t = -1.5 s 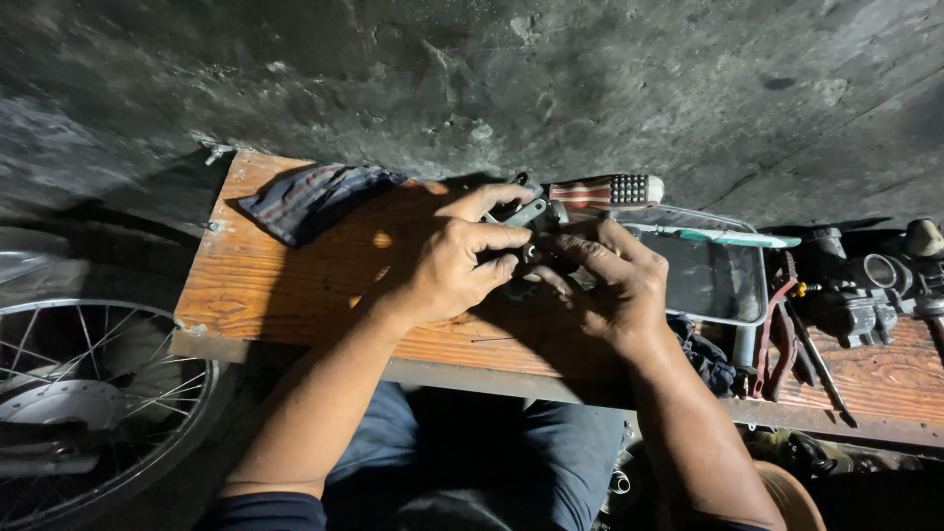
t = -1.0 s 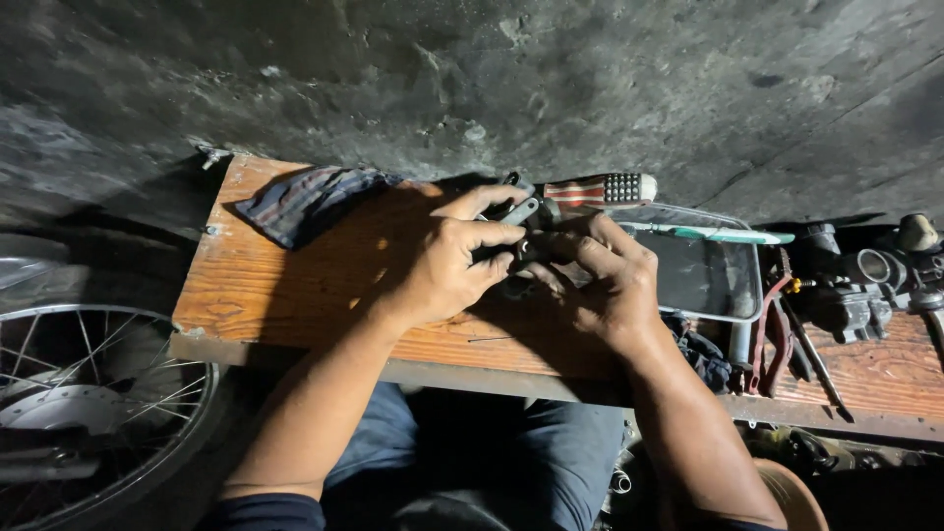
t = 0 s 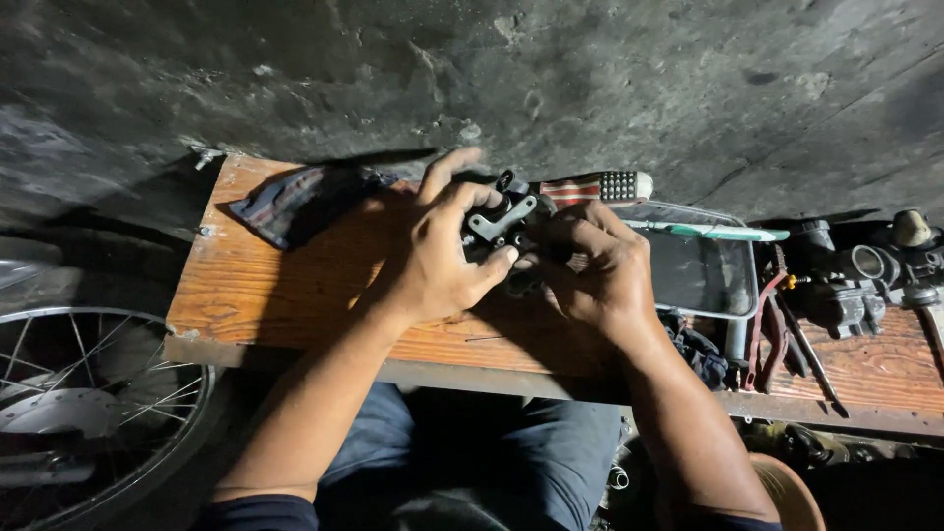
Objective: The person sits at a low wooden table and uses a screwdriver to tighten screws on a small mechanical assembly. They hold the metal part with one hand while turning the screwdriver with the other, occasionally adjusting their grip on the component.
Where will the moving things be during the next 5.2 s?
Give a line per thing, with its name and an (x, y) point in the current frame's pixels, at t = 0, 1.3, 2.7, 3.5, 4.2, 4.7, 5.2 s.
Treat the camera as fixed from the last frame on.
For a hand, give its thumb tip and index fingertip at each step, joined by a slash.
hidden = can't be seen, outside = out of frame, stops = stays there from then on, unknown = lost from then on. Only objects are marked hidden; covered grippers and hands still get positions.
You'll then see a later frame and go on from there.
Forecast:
left hand: (510, 251)/(494, 206) (518, 245)/(494, 224) (513, 248)/(494, 230) (527, 251)/(500, 230) (528, 257)/(500, 225) (536, 256)/(511, 220) (532, 246)/(511, 220)
right hand: (534, 255)/(540, 240) (514, 246)/(528, 219) (536, 240)/(534, 232) (538, 230)/(559, 172) (541, 233)/(546, 197) (546, 239)/(546, 214) (551, 234)/(544, 212)

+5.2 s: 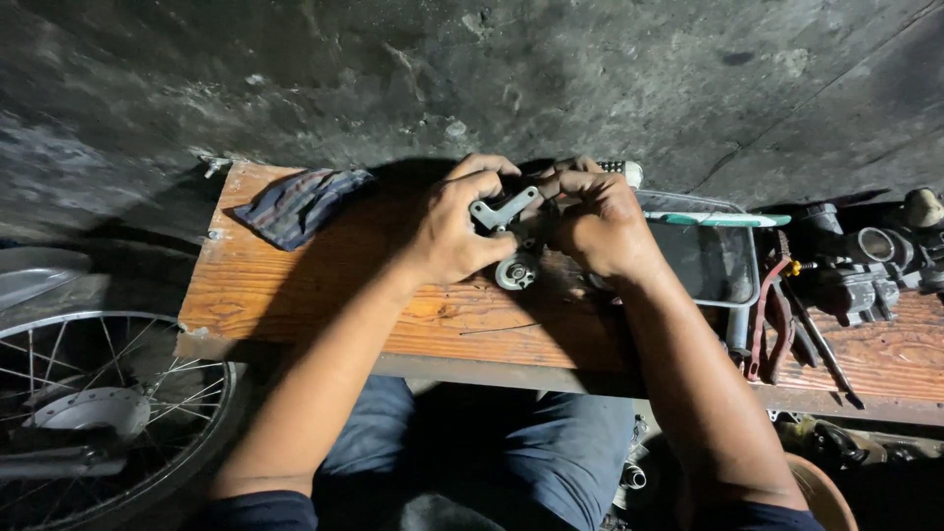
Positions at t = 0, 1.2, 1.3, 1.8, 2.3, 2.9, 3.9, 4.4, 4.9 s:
left hand: (517, 238)/(495, 213) (522, 240)/(489, 215) (521, 241)/(485, 218) (519, 239)/(484, 223) (515, 240)/(480, 223) (514, 241)/(475, 222) (499, 237)/(487, 216) stops
right hand: (538, 225)/(528, 204) (528, 227)/(527, 204) (535, 220)/(534, 192) (586, 288)/(590, 267) (572, 290)/(582, 268) (580, 279)/(590, 275) (533, 271)/(536, 251) (531, 257)/(544, 236) (531, 244)/(540, 226)

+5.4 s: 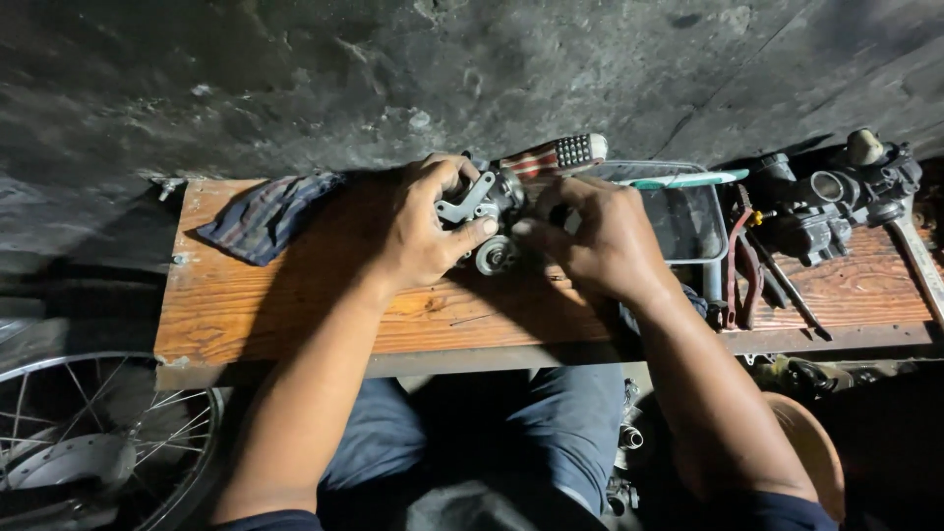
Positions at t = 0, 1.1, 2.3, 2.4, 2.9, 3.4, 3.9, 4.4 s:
screwdriver with American flag handle: (543, 158) (549, 160) (628, 207) (627, 208) (614, 250) (622, 243) (625, 238) (628, 236)
left hand: (491, 225)/(458, 212) (493, 222)/(460, 209) (496, 219)/(466, 192) stops
right hand: (525, 231)/(540, 218) (569, 167)/(603, 140) (678, 223)/(730, 182) (676, 225)/(727, 185) (636, 281)/(702, 246) (651, 281)/(711, 239) (662, 278)/(709, 221) (674, 274)/(707, 213)

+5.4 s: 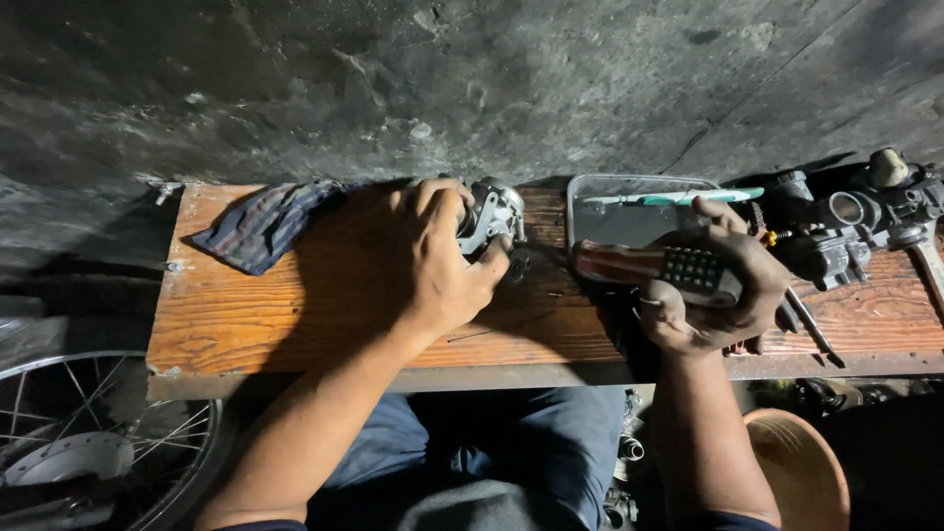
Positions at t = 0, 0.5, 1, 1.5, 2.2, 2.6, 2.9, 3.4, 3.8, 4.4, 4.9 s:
screwdriver with American flag handle: (633, 265) (630, 265) (611, 262) (598, 271) (600, 263) (598, 257) (595, 262) (605, 256) (607, 255) (602, 263) (597, 267)
right hand: (662, 294)/(724, 244) (656, 290)/(714, 227) (630, 291)/(666, 237) (639, 313)/(660, 258) (640, 296)/(663, 231) (660, 299)/(671, 222) (647, 310)/(666, 231) (654, 288)/(691, 208) (627, 277)/(702, 224) (615, 295)/(668, 215) (618, 291)/(658, 225)

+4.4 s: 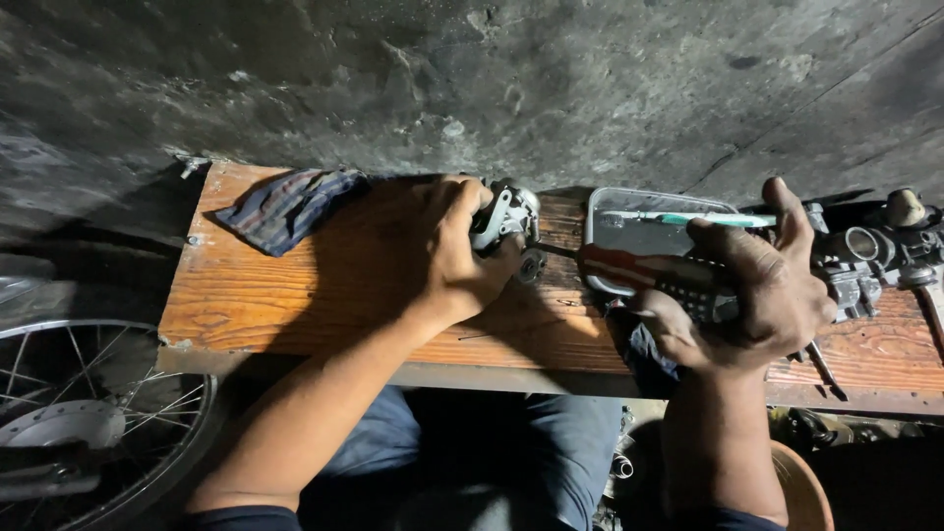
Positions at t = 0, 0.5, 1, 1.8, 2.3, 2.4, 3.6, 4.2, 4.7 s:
screwdriver with American flag handle: (636, 271) (632, 275) (643, 258) (593, 210) (576, 183) stops
right hand: (643, 304)/(702, 231) (649, 300)/(693, 239) (676, 278)/(736, 218) (614, 229)/(648, 190) (616, 209)/(662, 180) (606, 222)/(640, 208) (532, 283)/(544, 267) (529, 243)/(533, 238) (511, 226)/(524, 237)

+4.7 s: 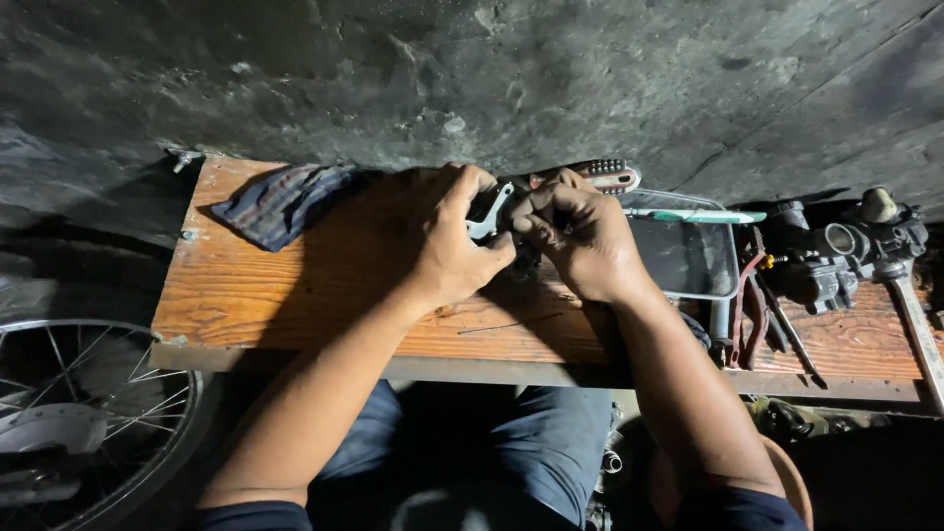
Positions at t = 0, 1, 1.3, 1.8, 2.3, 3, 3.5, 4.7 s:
right hand: (515, 218)/(527, 229) (506, 230)/(504, 214) (534, 220)/(540, 220) (542, 236)/(517, 217) (543, 240)/(518, 219) (542, 238)/(533, 231) (536, 224)/(535, 218) (518, 223)/(515, 213)

